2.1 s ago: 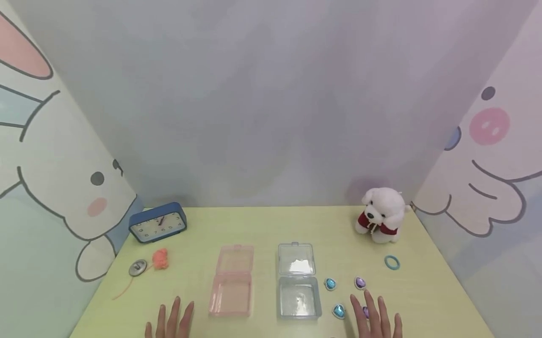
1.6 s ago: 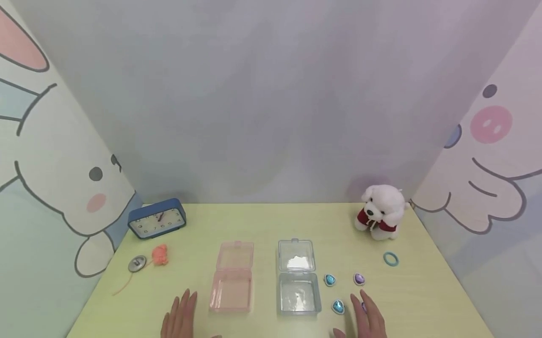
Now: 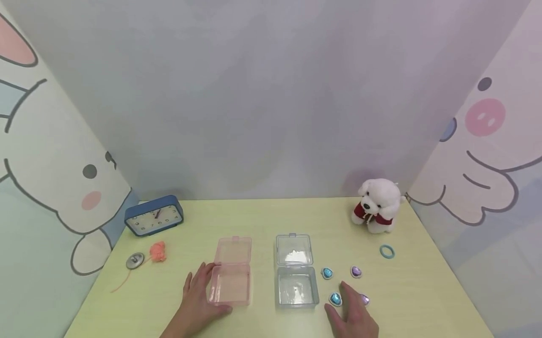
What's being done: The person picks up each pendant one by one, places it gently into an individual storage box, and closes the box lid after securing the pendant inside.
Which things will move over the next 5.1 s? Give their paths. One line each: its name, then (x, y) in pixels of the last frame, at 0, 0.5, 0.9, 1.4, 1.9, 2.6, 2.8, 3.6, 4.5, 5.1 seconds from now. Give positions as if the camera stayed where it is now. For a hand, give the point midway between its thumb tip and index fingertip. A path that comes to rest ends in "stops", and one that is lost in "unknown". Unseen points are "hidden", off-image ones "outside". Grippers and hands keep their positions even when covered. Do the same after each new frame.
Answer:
blue teardrop gem pendant: (335, 299) (335, 299) (336, 299) (337, 299) (336, 300) (323, 281) (316, 276) (275, 267) (233, 271) (225, 275)
right hand: (336, 299) (336, 298) (337, 298) (337, 299) (338, 299) (323, 284) (315, 278) (273, 269) (227, 272) (218, 277)

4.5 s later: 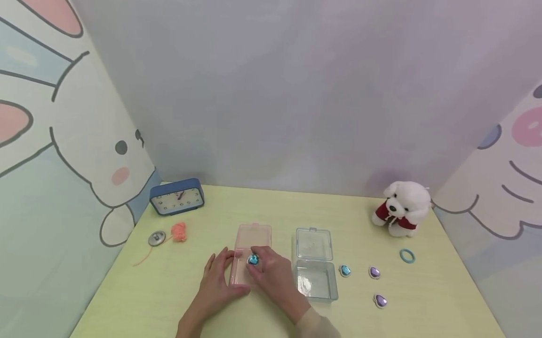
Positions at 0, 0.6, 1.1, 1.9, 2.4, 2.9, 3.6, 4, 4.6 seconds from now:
blue teardrop gem pendant: (253, 259) (244, 262) (242, 263) (244, 266) stops
right hand: (248, 260) (239, 264) (237, 266) (236, 266) (253, 260) (295, 257) (346, 263) (354, 271) (351, 272)

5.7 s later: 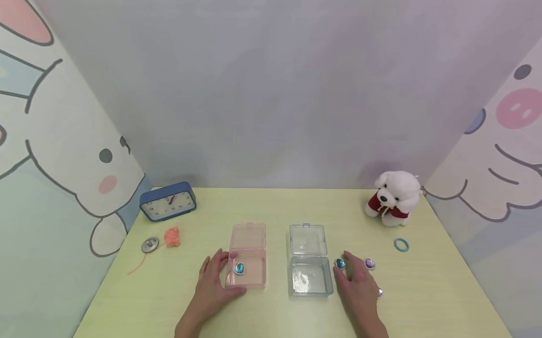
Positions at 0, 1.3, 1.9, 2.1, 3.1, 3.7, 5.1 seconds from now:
blue heart gem pendant: (340, 264) (340, 264) (341, 265) (342, 264) (331, 250) (283, 251) (249, 261)
right hand: (342, 264) (342, 265) (342, 265) (342, 264) (330, 254) (279, 255) (245, 265)

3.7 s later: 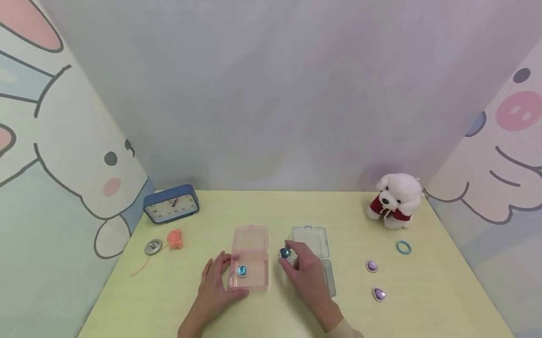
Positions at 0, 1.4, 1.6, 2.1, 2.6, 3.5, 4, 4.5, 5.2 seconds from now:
blue heart gem pendant: (285, 253) (252, 263) (252, 263) (252, 263) (253, 264) (252, 267) (252, 267) (254, 272) (254, 274)
right hand: (282, 256) (247, 266) stops

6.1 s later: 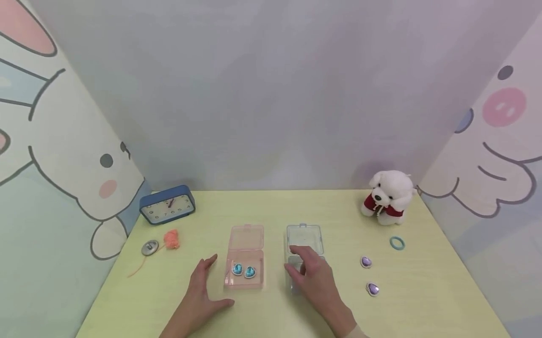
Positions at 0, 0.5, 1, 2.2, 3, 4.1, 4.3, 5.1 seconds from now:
purple teardrop gem pendant: (373, 289) (373, 289) (373, 289) (373, 289) (373, 288) (373, 287) (373, 287) (355, 275)
left hand: (223, 281) (242, 270) (295, 287) (296, 283) stops
right hand: (289, 262) (322, 260) (348, 266) (374, 281) (375, 289) (376, 290) (375, 290) (358, 277)

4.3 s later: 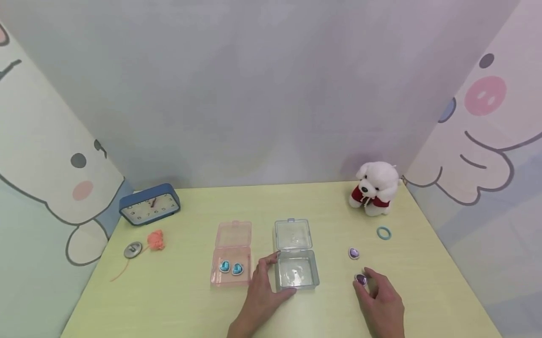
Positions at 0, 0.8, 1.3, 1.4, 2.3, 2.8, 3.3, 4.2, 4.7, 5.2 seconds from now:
purple teardrop gem pendant: (361, 279) (343, 268) (323, 254) (318, 253) (288, 257) (286, 260) stops
right hand: (363, 281) (346, 270) (324, 257) (319, 257) (287, 260) (284, 263) (284, 263) (284, 264) (284, 263) (293, 260)

